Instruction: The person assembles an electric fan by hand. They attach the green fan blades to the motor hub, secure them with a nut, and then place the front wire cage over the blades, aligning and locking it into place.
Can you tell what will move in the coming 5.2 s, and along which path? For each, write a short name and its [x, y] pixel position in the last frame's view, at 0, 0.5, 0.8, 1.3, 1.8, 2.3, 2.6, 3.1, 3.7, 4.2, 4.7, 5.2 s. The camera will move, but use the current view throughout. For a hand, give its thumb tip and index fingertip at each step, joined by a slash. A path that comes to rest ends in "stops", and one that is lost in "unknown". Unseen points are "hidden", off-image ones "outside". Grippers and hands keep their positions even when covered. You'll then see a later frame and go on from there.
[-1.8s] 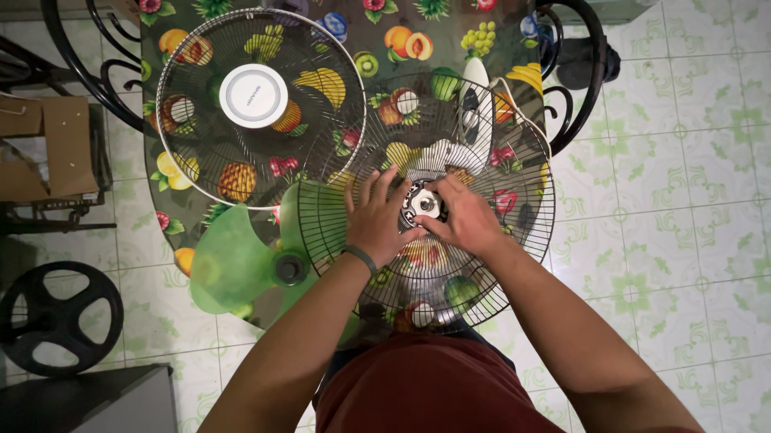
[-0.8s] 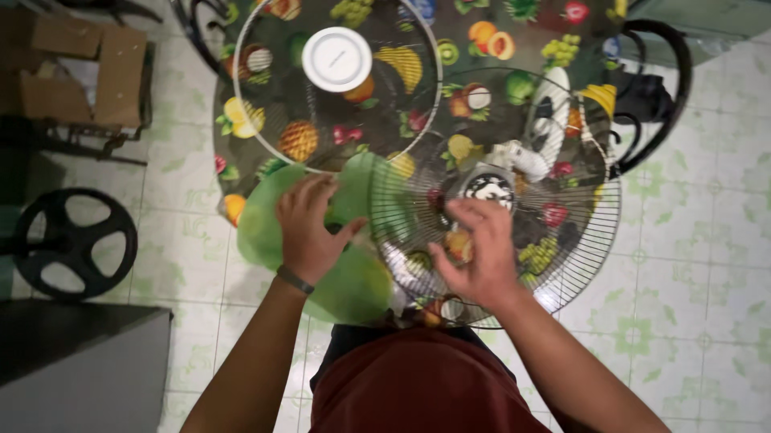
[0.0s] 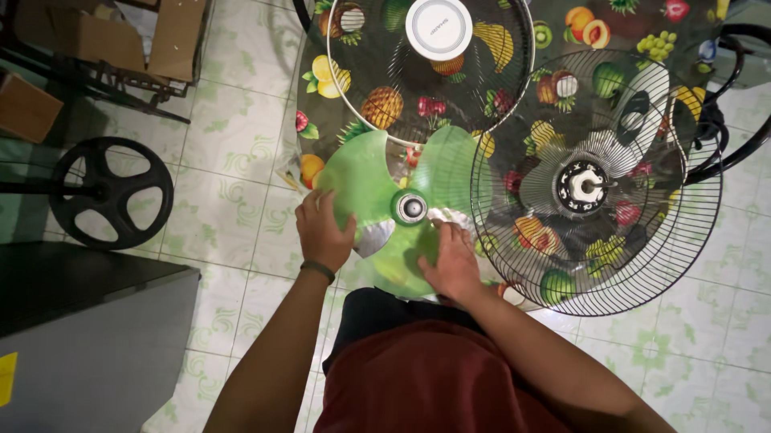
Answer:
green three-blade fan propeller: [407, 210] [407, 214] [407, 213] [407, 215] [393, 221] [358, 224] [338, 222] [320, 218] [325, 224] [337, 199] [350, 183] [360, 166]
black blade nut with silver cap: [412, 208] [412, 214] [412, 212] [412, 215] [400, 229] [408, 232] [417, 225] [422, 222] hidden hidden hidden [420, 236]
left hand: [352, 217]/[333, 190] [347, 213]/[324, 208] [363, 224]/[357, 221] [388, 234]/[395, 235] [390, 230]/[374, 231] [355, 234]/[342, 239] [339, 234]/[326, 235] [323, 229]/[313, 239] [324, 230]/[315, 239] [337, 200]/[319, 209] [348, 179]/[323, 180] [356, 160]/[318, 171]
right hand: [421, 259]/[437, 219] [406, 229]/[423, 202] [409, 225]/[417, 204] [412, 227]/[423, 213] [400, 242]/[409, 226] [402, 243]/[414, 223] [409, 236]/[420, 218] [421, 228]/[425, 216] [411, 188]/[424, 169] [354, 196]/[353, 162] [365, 179]/[373, 160] [382, 173]/[383, 139]

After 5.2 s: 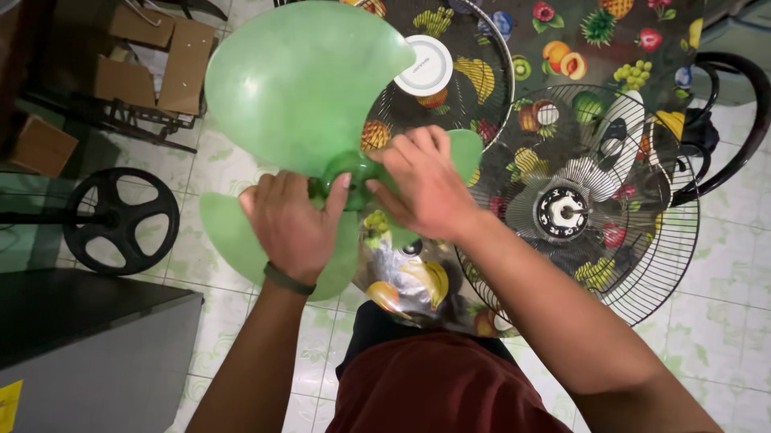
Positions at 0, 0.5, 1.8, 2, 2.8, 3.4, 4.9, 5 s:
green three-blade fan propeller: [352, 182] [407, 180] [573, 216] [581, 222] [557, 233] stops
left hand: [348, 176]/[314, 188] [408, 172]/[373, 177] [582, 211]/[537, 201] [579, 233]/[548, 203] [533, 254]/[525, 213] [535, 248]/[525, 207] [530, 248]/[522, 212] [533, 251]/[523, 215]
right hand: [373, 188]/[372, 156] [427, 182]/[434, 158] [588, 228]/[604, 210] [595, 232]/[612, 220] [583, 239]/[585, 231] stops

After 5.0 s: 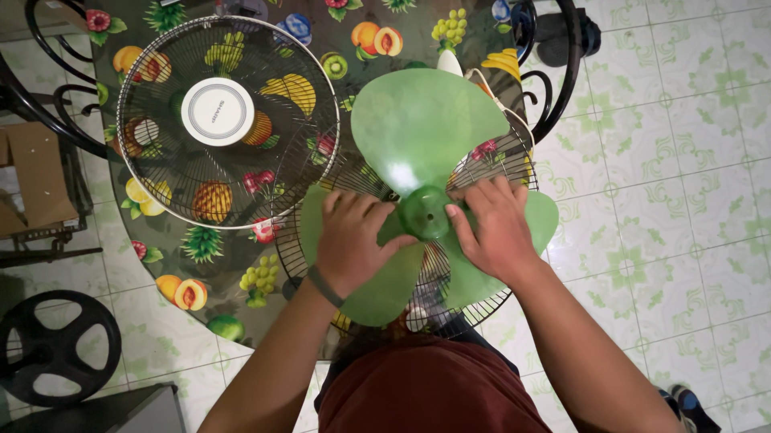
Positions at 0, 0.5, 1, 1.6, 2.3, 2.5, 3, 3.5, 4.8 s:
green three-blade fan propeller: [428, 214] [424, 216] [424, 214] [435, 214] [469, 178] [489, 177] [509, 173] [526, 178] [465, 189]
left hand: [413, 240]/[391, 208] [410, 240]/[388, 208] [411, 237]/[389, 207] [374, 226]/[344, 192] [386, 224]/[386, 216] [396, 218]/[394, 208] [418, 224]/[416, 205] [424, 215]/[420, 204] [418, 209]/[415, 197]
right hand: [451, 209]/[451, 197] [445, 210]/[449, 202] [444, 208]/[448, 201] [461, 210]/[466, 199] [486, 208]/[474, 156] [534, 195]/[491, 157] [558, 169]/[490, 168] [562, 172]/[502, 172] [473, 202]/[483, 165]

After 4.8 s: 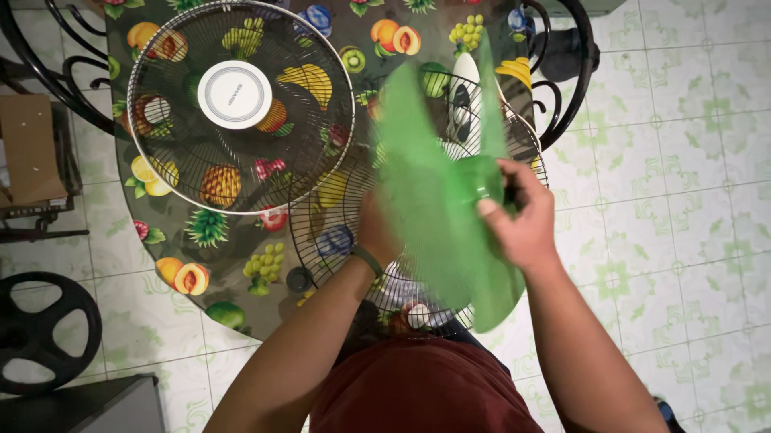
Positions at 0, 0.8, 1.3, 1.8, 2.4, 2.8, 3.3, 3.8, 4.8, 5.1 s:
green three-blade fan propeller: [473, 190] [442, 208] [433, 205] [432, 208] [433, 204] [428, 203] [427, 203] [429, 204] [395, 213] [395, 213]
left hand: [423, 209]/[420, 197] [299, 174]/[310, 161] [337, 182]/[335, 167] [391, 204]/[394, 191] [405, 213]/[406, 191] [416, 216]/[419, 185] [415, 214]/[420, 187] [415, 215]/[419, 187] [282, 282]/[281, 264] [287, 274]/[289, 261]
right hand: [481, 204]/[492, 168] [428, 230]/[461, 185] [417, 222]/[451, 184] [416, 226]/[449, 188] [417, 221]/[452, 183] [415, 224]/[445, 181] [414, 226]/[441, 182] [414, 229]/[442, 181] [302, 302]/[291, 266] [285, 305]/[274, 285]

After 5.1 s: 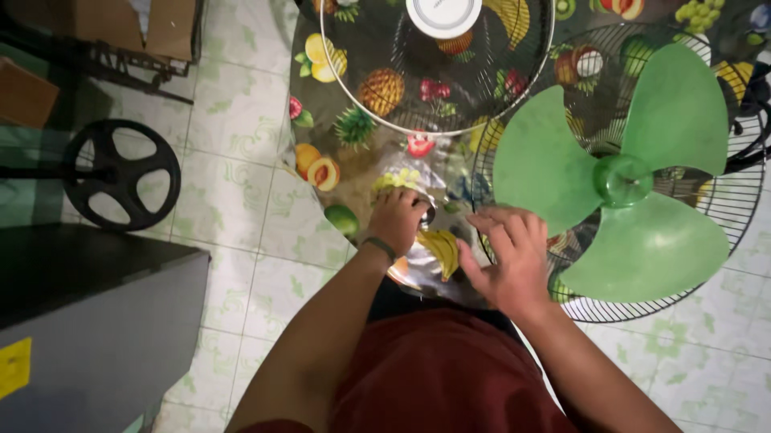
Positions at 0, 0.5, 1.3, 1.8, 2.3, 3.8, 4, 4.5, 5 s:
green three-blade fan propeller: [623, 180] [623, 180] [623, 180] [609, 203] [605, 202] [596, 202] stops
black blade nut with silver cap: [424, 213] [422, 174] [572, 200] [616, 205] [606, 202] [603, 198] [608, 201] [606, 199] [603, 197]
left hand: [418, 217]/[425, 206] [429, 187]/[418, 166] [575, 223]/[596, 154] [587, 221]/[613, 176] [590, 225]/[604, 180] stops
right hand: [463, 242]/[471, 217] [482, 231]/[495, 204] [565, 231]/[589, 192] [609, 229]/[643, 197] [605, 224]/[630, 193] [596, 201]/[637, 196] [609, 213]/[630, 194] [609, 210]/[635, 197] [593, 205]/[638, 199]

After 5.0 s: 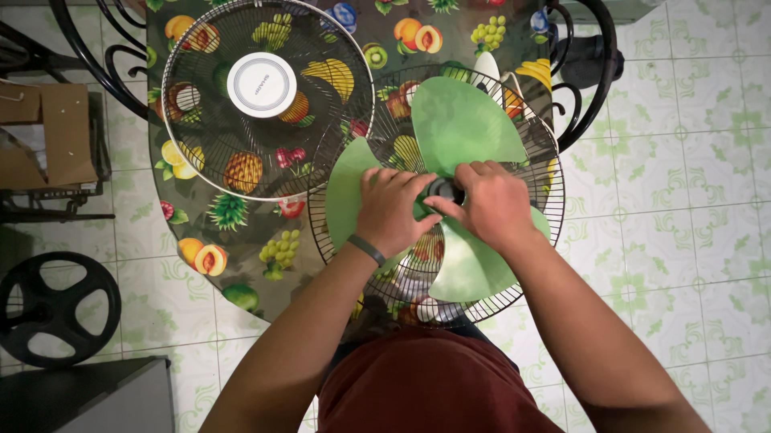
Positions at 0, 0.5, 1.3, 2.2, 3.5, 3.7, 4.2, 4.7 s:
right hand: [429, 204]/[465, 187] [437, 205]/[463, 184] [445, 211]/[448, 184] [451, 211]/[443, 187] [449, 212]/[445, 180] [443, 208]/[452, 174] [443, 211]/[458, 164] [446, 213]/[456, 169]

